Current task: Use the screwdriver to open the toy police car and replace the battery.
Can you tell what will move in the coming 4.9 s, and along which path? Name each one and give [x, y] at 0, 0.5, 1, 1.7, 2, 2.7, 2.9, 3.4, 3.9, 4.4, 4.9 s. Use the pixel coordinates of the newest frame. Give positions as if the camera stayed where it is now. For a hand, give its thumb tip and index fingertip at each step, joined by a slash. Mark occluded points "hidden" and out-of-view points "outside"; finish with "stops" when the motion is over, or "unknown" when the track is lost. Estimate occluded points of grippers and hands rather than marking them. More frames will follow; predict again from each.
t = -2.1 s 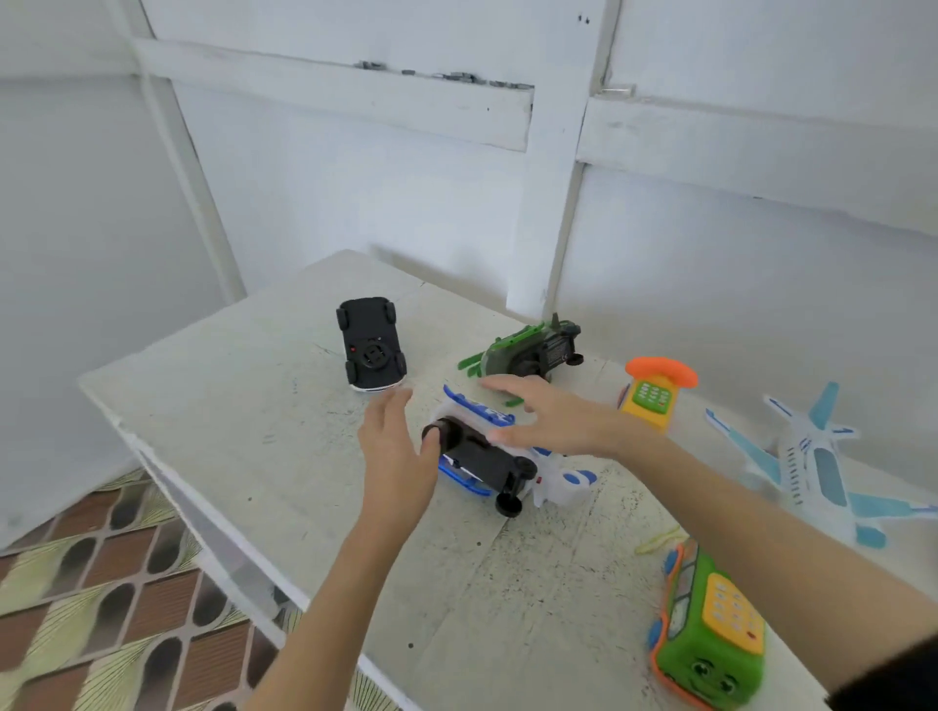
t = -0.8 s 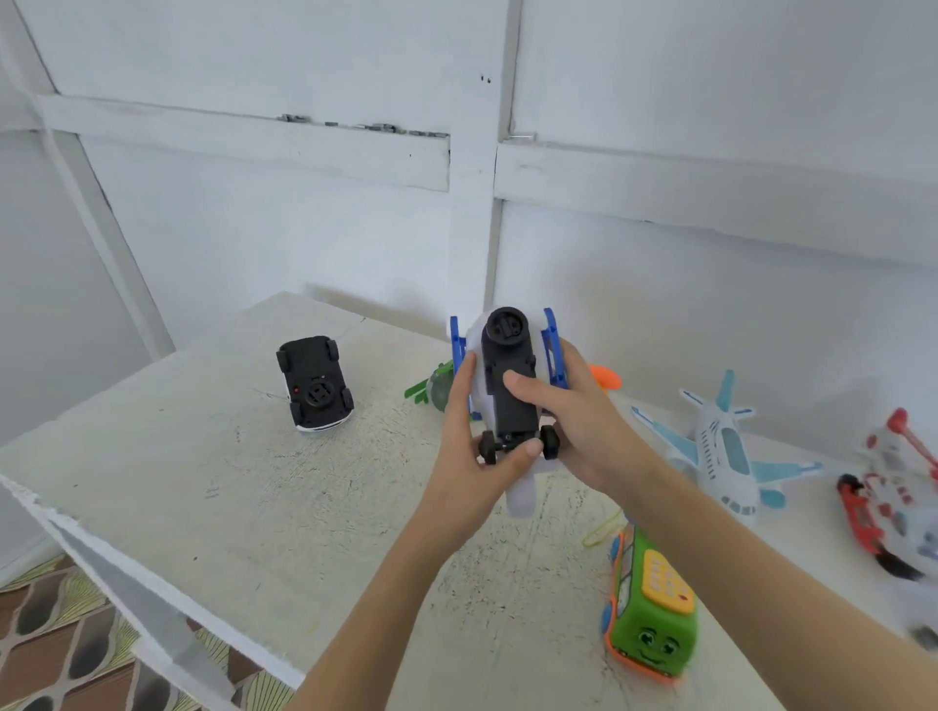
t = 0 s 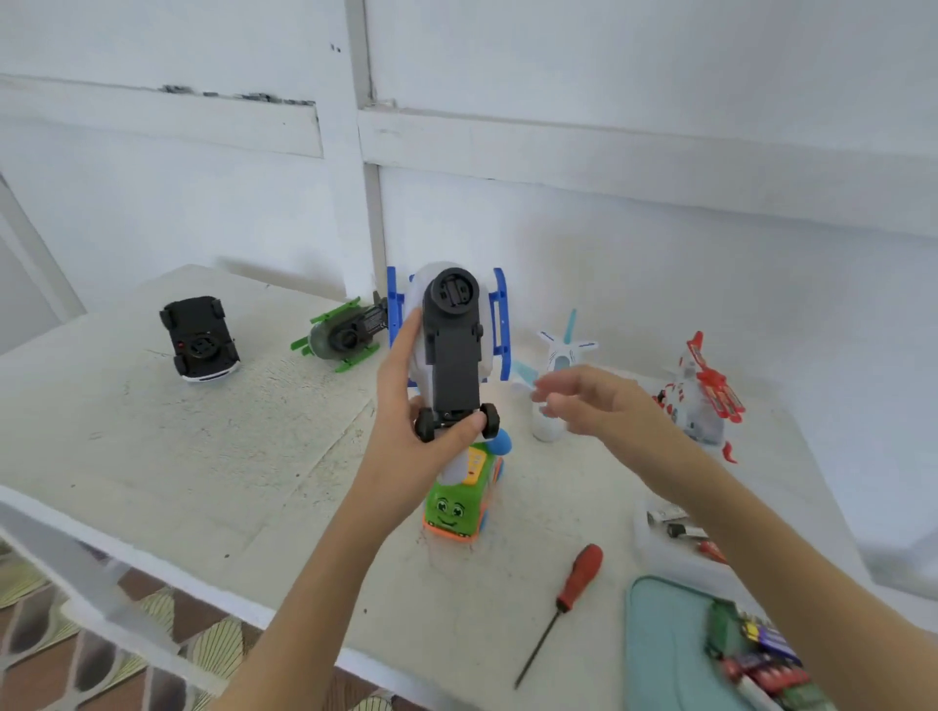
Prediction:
white toy helicopter with blue skids: [451, 355] [524, 430] [536, 407] [501, 356] [493, 352] [474, 349] [474, 349] [483, 343] [489, 348] [478, 347] [471, 352]
red-handled screwdriver: [566, 601] [562, 598] [561, 536] [631, 401] [621, 397] [600, 388] [607, 386] [617, 385] [618, 385] [602, 400] [579, 403]
left hand: [479, 416]/[425, 314] [535, 476]/[473, 379] [549, 459]/[481, 356] [510, 415]/[459, 306] [513, 411]/[446, 302] [502, 409]/[424, 302] [493, 408]/[425, 304] [497, 400]/[428, 295] [501, 402]/[449, 292] [495, 400]/[431, 300] [482, 403]/[435, 316]
right hand: [547, 396]/[531, 384] [587, 572]/[554, 561] [579, 526]/[569, 524] [636, 401]/[618, 396] [621, 393]/[611, 389] [603, 382]/[589, 378] [610, 379]/[593, 376] [620, 376]/[603, 373] [619, 375]/[605, 375] [583, 373]/[585, 366] [591, 402]/[550, 375]

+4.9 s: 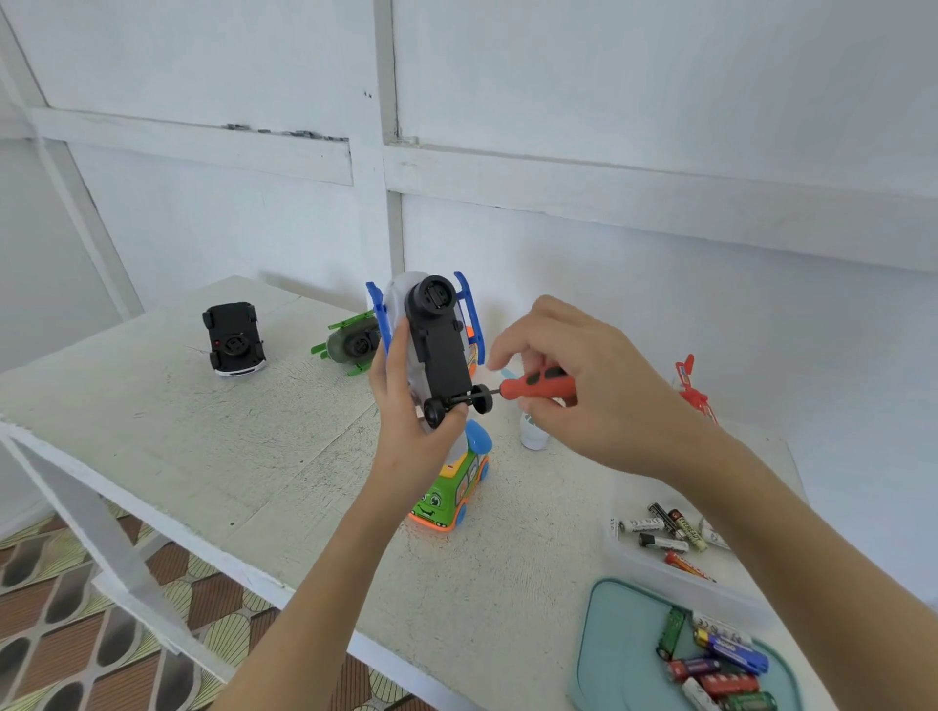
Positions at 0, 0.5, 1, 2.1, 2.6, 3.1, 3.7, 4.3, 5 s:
white toy helicopter with blue skids: [438, 349] [426, 342] [429, 345] [422, 342] [415, 343] [408, 341] [407, 347] [402, 335] [417, 361]
red-handled screwdriver: [510, 388] [520, 391] [513, 388] [504, 374] [503, 378] [524, 388] [508, 402] [502, 408] [522, 347]
left hand: [456, 399]/[414, 319] [450, 392]/[394, 311] [453, 394]/[398, 309] [446, 393]/[390, 310] [441, 394]/[387, 315] [438, 395]/[380, 310] [435, 400]/[379, 316] [430, 388]/[368, 307] [436, 404]/[403, 328]
right hand: [530, 393]/[491, 366] [518, 394]/[501, 371] [492, 355]/[496, 353] [505, 377]/[481, 342] [497, 382]/[488, 368] [522, 387]/[514, 389] [511, 404]/[508, 411] [509, 405]/[508, 414] [529, 344]/[521, 345]

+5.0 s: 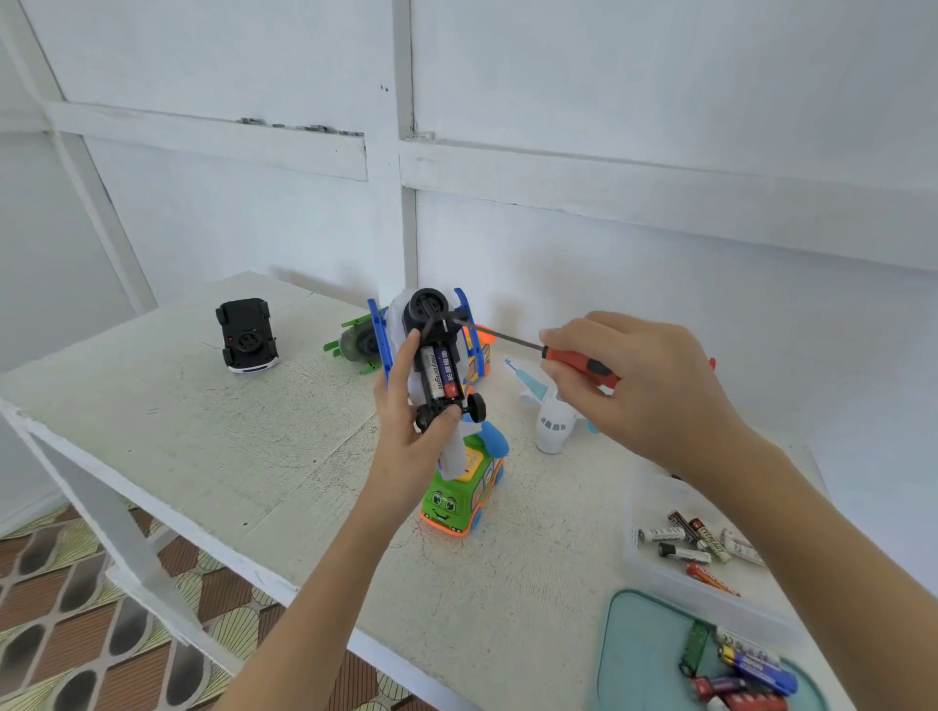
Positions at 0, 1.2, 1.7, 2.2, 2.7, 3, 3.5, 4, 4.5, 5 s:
white toy helicopter with blue skids: [437, 364] [498, 383] [598, 401] [676, 404] [709, 407] [703, 401] [713, 421] [732, 430] [733, 423] [733, 416]
red-handled screwdriver: [550, 353] [592, 364] [714, 398] [784, 483] [804, 487] [818, 496] [859, 468] [850, 463] [861, 450] [839, 436]
dark blue battery with red end: [446, 369] [509, 392] [648, 414] [772, 423] [823, 432] [812, 426] [807, 451] [813, 467] [871, 593] [871, 593]
white battery: [431, 374] [491, 393] [592, 410] [668, 410] [700, 416] [698, 408] [704, 426] [714, 424] [723, 421] [723, 415]
left hand: [456, 408]/[423, 330] [514, 433]/[489, 351] [600, 450]/[600, 365] [672, 445]/[695, 364] [697, 448]/[732, 370] [692, 434]/[719, 359] [693, 456]/[741, 391] [701, 468]/[770, 415] [708, 453]/[757, 391] [707, 447]/[756, 386]
right hand: [558, 350]/[548, 351] [596, 365]/[590, 367] [717, 405]/[711, 398] [781, 488]/[777, 485] [806, 491]/[800, 492] [829, 501]/[812, 507] [851, 474]/[863, 474] [857, 463]/[866, 470] [858, 451]/[867, 457] [835, 440]/[850, 448]

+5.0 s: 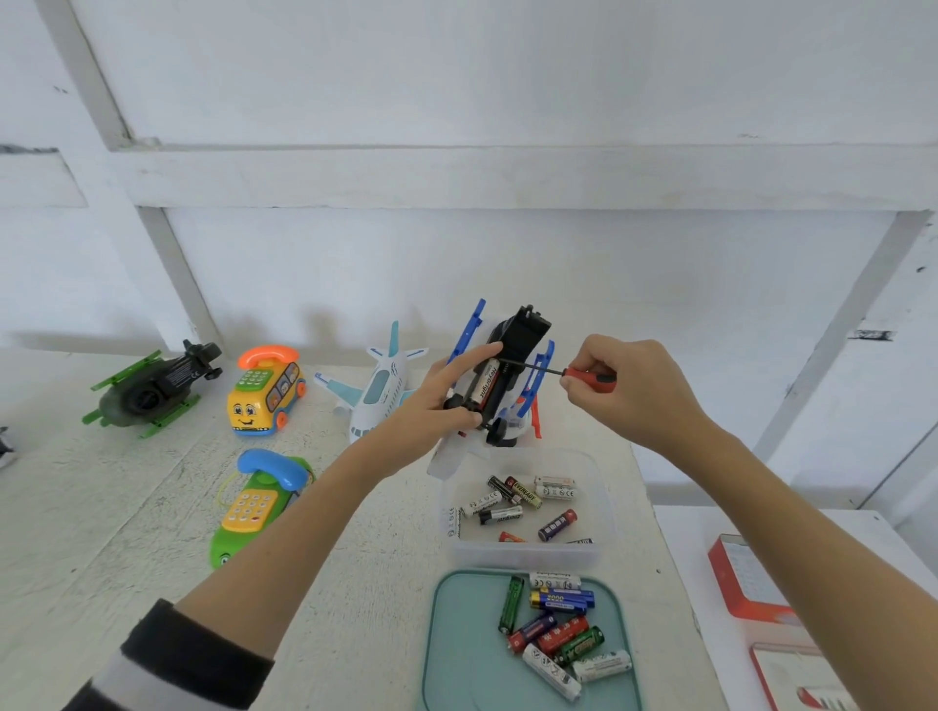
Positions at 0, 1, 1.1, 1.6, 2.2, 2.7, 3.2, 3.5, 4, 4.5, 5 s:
white toy helicopter with blue skids: [491, 380] [499, 380] [497, 377] [481, 364] [477, 373] [502, 390] [506, 392] [496, 387] [414, 373] [313, 385] [310, 404]
red-handled screwdriver: [570, 374] [580, 408] [569, 415] [537, 417] [558, 394] [572, 393] [594, 417] [586, 421] [520, 428] [411, 533] [360, 606]
white battery: [482, 381] [526, 520] stops
red battery: [491, 387] [490, 388] [488, 384] [475, 371] [474, 381] [497, 409] [492, 452] [461, 526] stops
left hand: [480, 415]/[501, 347] [485, 419]/[517, 350] [485, 418]/[517, 348] [476, 404]/[495, 331] [469, 413]/[492, 340] [476, 436]/[528, 376] [483, 433]/[534, 381] [477, 428]/[521, 371] [413, 418]/[418, 340] [314, 432]/[295, 355] [311, 451]/[300, 367]
right hand: [568, 378]/[579, 382] [576, 414]/[587, 418] [564, 419]/[576, 422] [541, 419]/[556, 429] [556, 399]/[582, 408] [573, 393]/[590, 398] [590, 420]/[610, 427] [583, 423]/[600, 430] [520, 435]/[524, 431] [422, 539]/[416, 528] [362, 606]/[374, 608]

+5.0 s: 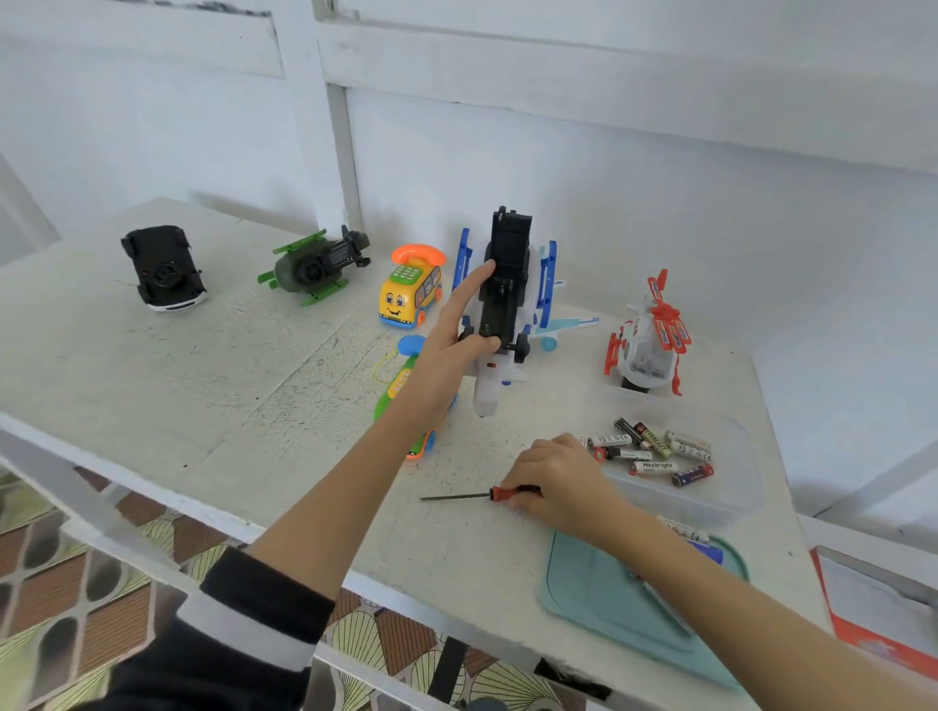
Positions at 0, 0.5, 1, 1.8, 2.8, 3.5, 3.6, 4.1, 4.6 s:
white toy helicopter with blue skids: [501, 301] [555, 283] [692, 309] [654, 303] [635, 295] [647, 305] [644, 305] [645, 304] [651, 302]
white battery: [673, 604] [673, 604] [670, 603] [707, 391] [639, 306] stops
left hand: [491, 346]/[502, 262] [544, 336]/[553, 250] [668, 364]/[694, 273] [642, 353]/[658, 263] [634, 348]/[638, 262] [644, 355]/[654, 268] [642, 356]/[653, 269] [640, 355]/[655, 265] [641, 354]/[662, 263]
right hand: [502, 494]/[507, 500] [568, 501]/[549, 476] [653, 596]/[667, 573] [699, 380]/[698, 383] [649, 308]/[643, 297] [650, 316]/[639, 304] [645, 323]/[635, 310] [639, 325]/[634, 321] [644, 328]/[636, 325]

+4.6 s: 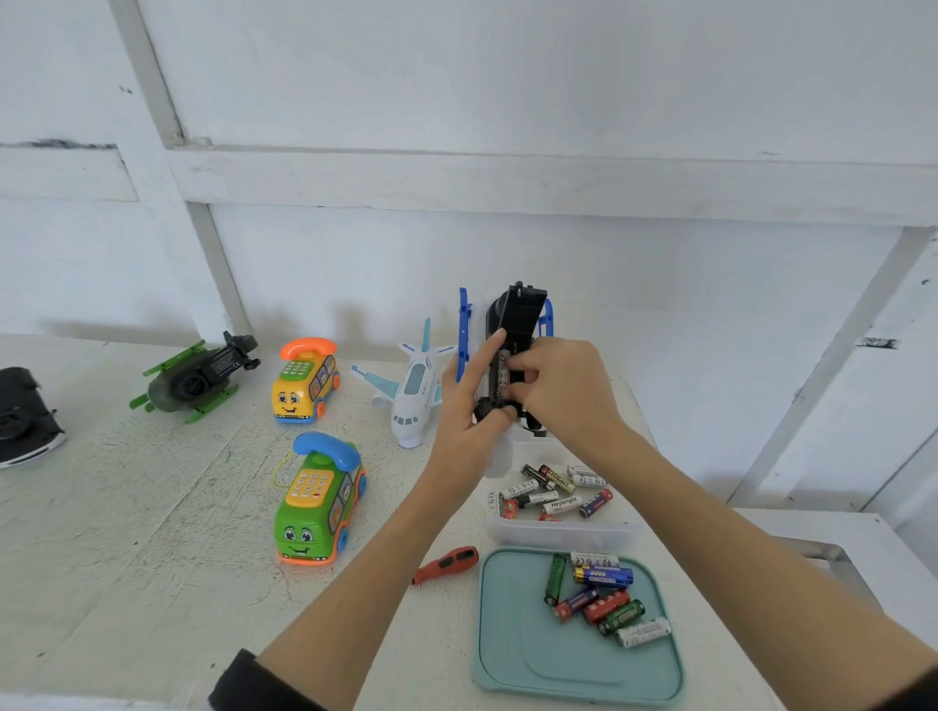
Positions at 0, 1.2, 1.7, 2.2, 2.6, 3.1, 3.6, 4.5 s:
white toy helicopter with blue skids: [506, 364] [516, 381] [509, 387] [490, 385] [485, 380] [481, 382] [486, 381] [489, 381]
white battery: [503, 372] [511, 390] [504, 396] [485, 392] [481, 389] [475, 395] [480, 392] [483, 392]
blue battery with yellow end: [601, 576] [596, 576] [592, 537] [535, 392] [507, 383] [489, 398] [492, 389] [498, 394]
left hand: [509, 410]/[505, 330] [513, 427]/[509, 346] [508, 432]/[504, 351] [492, 430]/[483, 346] [493, 423]/[487, 338] [486, 429]/[479, 348] stops
right hand: [511, 385]/[504, 383] [594, 576]/[562, 555] [578, 528]/[558, 503] [553, 389]/[539, 375] [500, 391]/[499, 377] [505, 395]/[479, 387] [495, 406]/[478, 397] [549, 420]/[532, 412]

